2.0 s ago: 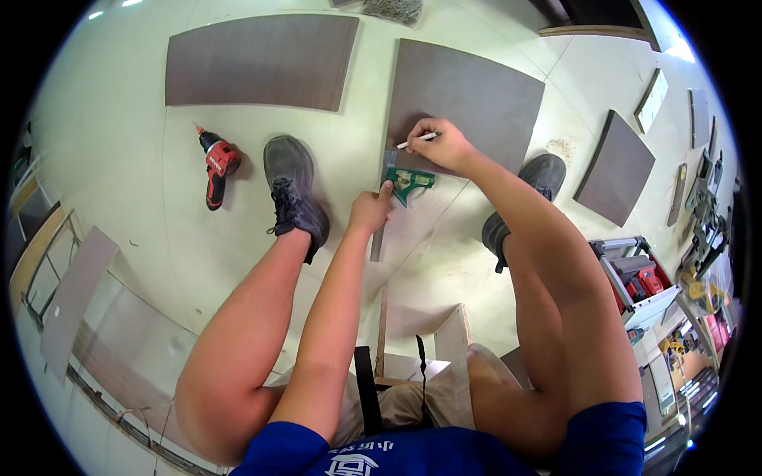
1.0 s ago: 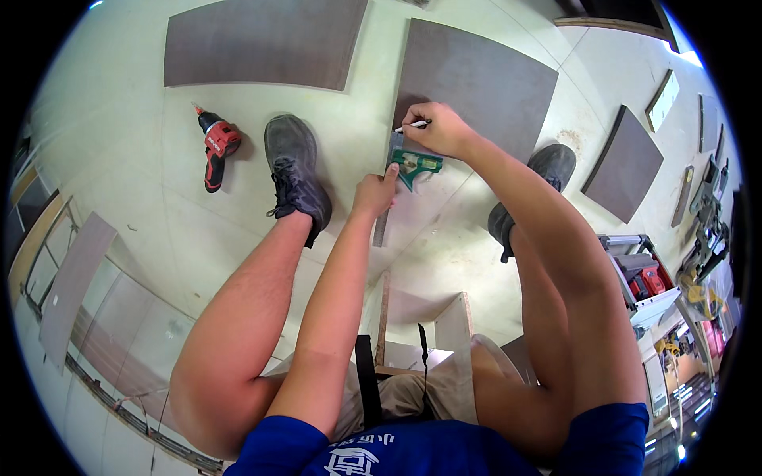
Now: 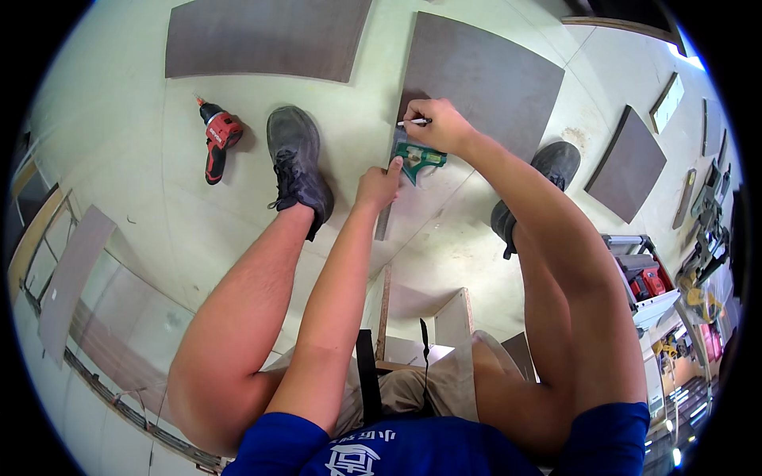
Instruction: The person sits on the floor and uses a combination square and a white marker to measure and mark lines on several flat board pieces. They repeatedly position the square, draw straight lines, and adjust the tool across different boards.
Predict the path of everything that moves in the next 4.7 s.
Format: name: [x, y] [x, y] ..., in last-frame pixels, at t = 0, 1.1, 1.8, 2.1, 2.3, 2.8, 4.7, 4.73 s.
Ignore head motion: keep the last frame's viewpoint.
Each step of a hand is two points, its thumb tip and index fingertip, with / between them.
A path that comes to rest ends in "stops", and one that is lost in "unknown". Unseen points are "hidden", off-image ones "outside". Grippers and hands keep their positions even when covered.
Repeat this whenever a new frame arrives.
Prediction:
green combination square with steel ruler: [405, 163] [387, 30] [379, 20] [383, 63] [414, 55] [336, 113] [408, 56] [407, 56]
white marker pen: [414, 121] [563, 107] [484, 81] [466, 81] [496, 75] [411, 69] [498, 112] [497, 111]
squarish brown board: [482, 86] [482, 86] [470, 120] [460, 129] [463, 136] [463, 136] [468, 147] [468, 147]
left hand: [401, 158]/[394, 189] [393, 24]/[357, 18] [380, 25]/[371, 5] [390, 68]/[384, 48] [414, 51]/[386, 38] [403, 76]/[368, 107] [406, 72]/[398, 61] [406, 73]/[398, 61]
right hand: [411, 126]/[413, 122] [542, 115]/[544, 92] [482, 109]/[470, 65] [468, 110]/[450, 72] [481, 93]/[476, 66] [416, 110]/[413, 95] [472, 125]/[488, 91] [472, 125]/[488, 91]

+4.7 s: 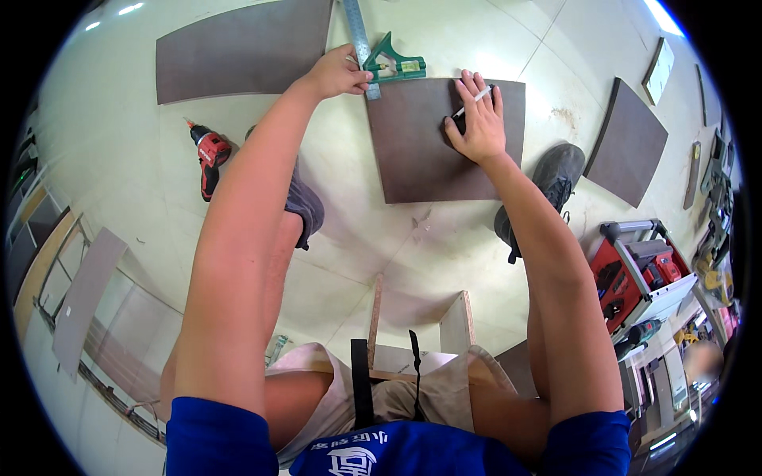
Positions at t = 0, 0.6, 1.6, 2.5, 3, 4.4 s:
green combination square with steel ruler: [374, 58] [380, 85] [395, 106] [401, 110] stops
white marker pen: [473, 100] [475, 126] [487, 146] [490, 152] [416, 191] [415, 180]
squarish brown board: [444, 140] [453, 165] [460, 184] [467, 188] stops
left hand: [374, 75]/[367, 64] [380, 110]/[370, 100] [395, 136]/[384, 118] stops
right hand: [449, 118]/[459, 81] [449, 152]/[460, 109] [455, 173]/[472, 130] [459, 176]/[477, 133] [404, 189]/[406, 172] [406, 181]/[414, 176]

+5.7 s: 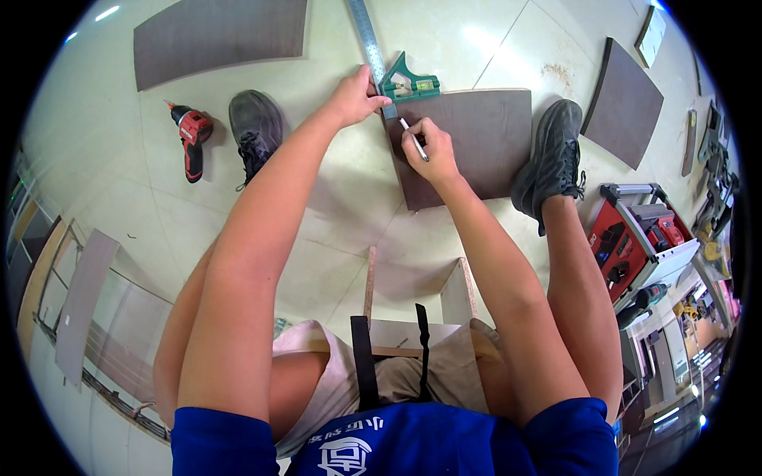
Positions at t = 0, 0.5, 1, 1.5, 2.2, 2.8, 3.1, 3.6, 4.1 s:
green combination square with steel ruler: [388, 71] [388, 72] [387, 72] [391, 73] [334, 52] [640, 387] hidden hidden [669, 416]
white marker pen: [414, 139] [406, 141] [409, 140] [538, 53] [610, 409] [658, 377] hidden hidden hidden
left hand: [387, 98]/[377, 83] [388, 99]/[375, 84] [387, 100]/[374, 85] [387, 101]/[376, 83] [289, 130]/[291, 82] [481, 414]/[560, 384] outside/[637, 452] outside/[555, 436] outside/[559, 402]
right hand: [404, 135]/[413, 133] [397, 140]/[404, 138] [402, 137]/[409, 135] [524, 47]/[519, 39] [609, 401]/[609, 390] [539, 425]/[590, 364] [555, 457]/[602, 397] outside/[596, 430] [618, 445]/[615, 412]

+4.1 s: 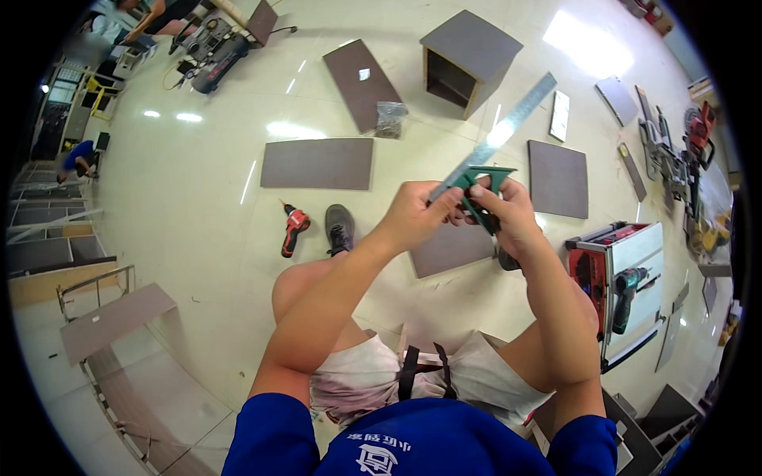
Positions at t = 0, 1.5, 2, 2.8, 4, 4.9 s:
green combination square with steel ruler: [479, 171] [431, 126] [438, 120] [453, 126] [452, 136] [453, 137]
left hand: [456, 193]/[458, 207] [419, 181]/[426, 185] [417, 160]/[409, 146] [426, 153]/[426, 138] [424, 145]/[421, 163] [432, 156]/[424, 172]
right hand: [472, 188]/[470, 191] [439, 151]/[443, 144] [437, 151]/[438, 143] [446, 147]/[442, 152] [439, 151]/[433, 156] [442, 154]/[435, 163]

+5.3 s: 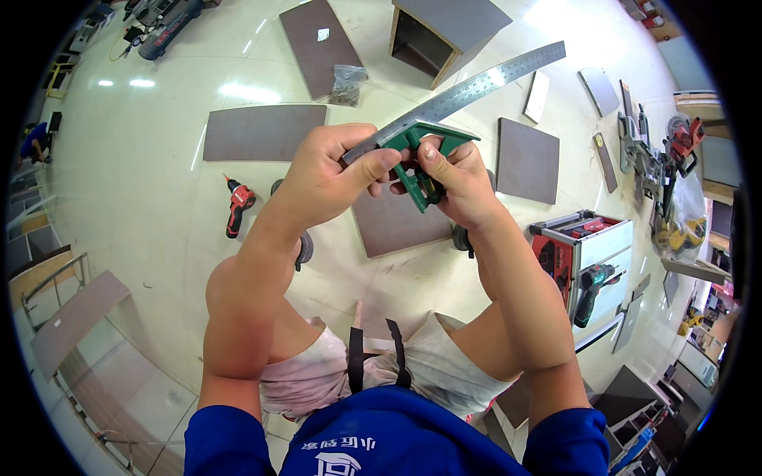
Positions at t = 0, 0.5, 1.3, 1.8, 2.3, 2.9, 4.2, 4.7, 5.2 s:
green combination square with steel ruler: [431, 127] [431, 121] [425, 133] [425, 136] [434, 124] [439, 123] [449, 125] stops
left hand: [403, 154]/[392, 170] [397, 156]/[391, 169] [391, 161]/[390, 168] [393, 166]/[392, 171] [384, 148]/[391, 160] [385, 159]/[378, 143] [391, 150]/[359, 150] stops
right hand: [423, 144]/[400, 155] [413, 142]/[401, 154] [419, 143]/[400, 153] [406, 151]/[399, 149] [422, 138]/[415, 137] [418, 141]/[418, 132] [430, 139]/[427, 126] [432, 139]/[427, 128] [441, 134]/[424, 129]

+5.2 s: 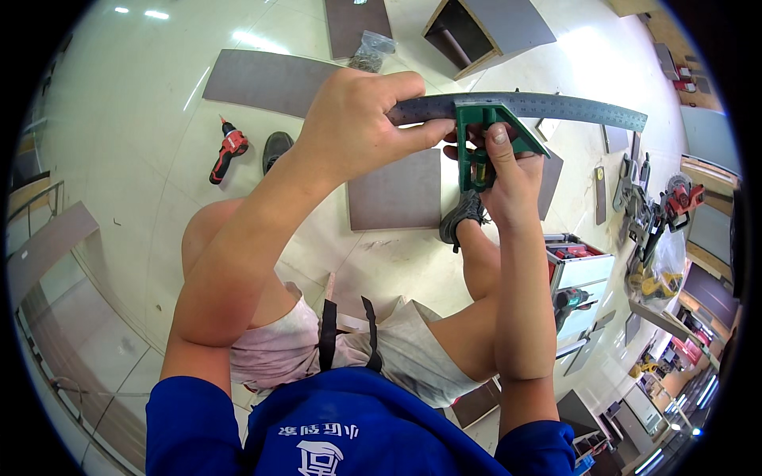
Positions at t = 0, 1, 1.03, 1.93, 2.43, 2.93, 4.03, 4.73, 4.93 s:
green combination square with steel ruler: [498, 119] [496, 117] [496, 119] [423, 120] [332, 151] [347, 135] stops
white marker pen: hidden hidden hidden [477, 98] [504, 145] [476, 205] [449, 214] [386, 187] [384, 189]
left hand: [433, 123]/[404, 114] [432, 121]/[403, 114] [433, 121]/[404, 114] [417, 133]/[415, 121] [330, 161]/[325, 157] [347, 145]/[340, 139] [349, 147]/[346, 146] [350, 158]/[345, 148] [349, 158]/[343, 149]
right hand: [493, 122]/[471, 112] [492, 120]/[465, 111] [492, 120]/[465, 111] [428, 133]/[430, 133] [465, 158]/[467, 144] [451, 235]/[453, 217] [426, 235]/[425, 226] [369, 201]/[375, 178] [366, 198]/[373, 184]

